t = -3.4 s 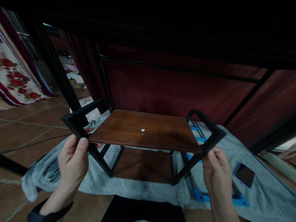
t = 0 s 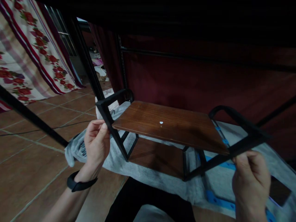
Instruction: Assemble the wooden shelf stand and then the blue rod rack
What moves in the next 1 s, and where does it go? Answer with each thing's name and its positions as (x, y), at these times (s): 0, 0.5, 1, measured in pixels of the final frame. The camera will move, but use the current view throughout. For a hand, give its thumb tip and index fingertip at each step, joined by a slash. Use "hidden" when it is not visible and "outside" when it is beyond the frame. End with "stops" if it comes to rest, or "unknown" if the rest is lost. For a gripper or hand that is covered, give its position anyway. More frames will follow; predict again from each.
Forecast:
left hand: (107, 125)/(105, 123) (108, 126)/(107, 121) (109, 123)/(114, 117)
right hand: (237, 154)/(237, 157) (243, 154)/(233, 153) (251, 147)/(238, 143)

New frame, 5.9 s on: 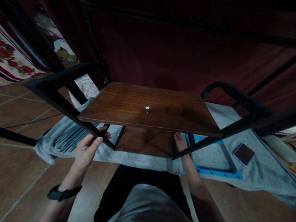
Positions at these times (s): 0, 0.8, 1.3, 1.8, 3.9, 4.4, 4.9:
wooden shelf stand with black frame: (147, 120) (148, 120) (154, 122) (155, 122) (153, 121) (147, 121) (146, 120)
left hand: (102, 138)/(105, 128) (103, 138)/(105, 128) (106, 140)/(109, 139) (113, 150)/(113, 154) (113, 150)/(115, 148) (113, 150)/(114, 150) (113, 150)/(113, 151)
right hand: (176, 135)/(174, 134) (178, 159)/(176, 159) (177, 160)/(177, 160) (177, 160)/(176, 160) (176, 157)/(176, 161) stops

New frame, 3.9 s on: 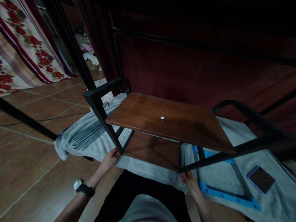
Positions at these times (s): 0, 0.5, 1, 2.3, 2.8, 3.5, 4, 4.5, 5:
wooden shelf stand with black frame: (161, 129) (155, 128) (154, 128) stops
left hand: (120, 153)/(122, 152) (120, 153)/(121, 154) (120, 153)/(120, 154) (117, 150)/(119, 146) (118, 151)/(123, 145) (121, 151)/(123, 150) (121, 152)/(123, 151) stops

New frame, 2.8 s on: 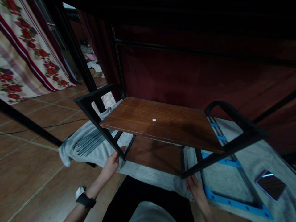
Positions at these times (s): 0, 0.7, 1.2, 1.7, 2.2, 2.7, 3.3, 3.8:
left hand: (120, 156)/(125, 149) (123, 156)/(125, 155) (123, 157)/(126, 156) (124, 158)/(126, 157) stops

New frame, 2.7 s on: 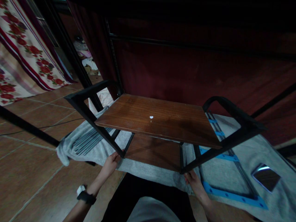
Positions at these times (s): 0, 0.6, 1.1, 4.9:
left hand: (122, 155)/(125, 155) (123, 156)/(125, 155) (122, 156)/(124, 156) (114, 148)/(115, 147)

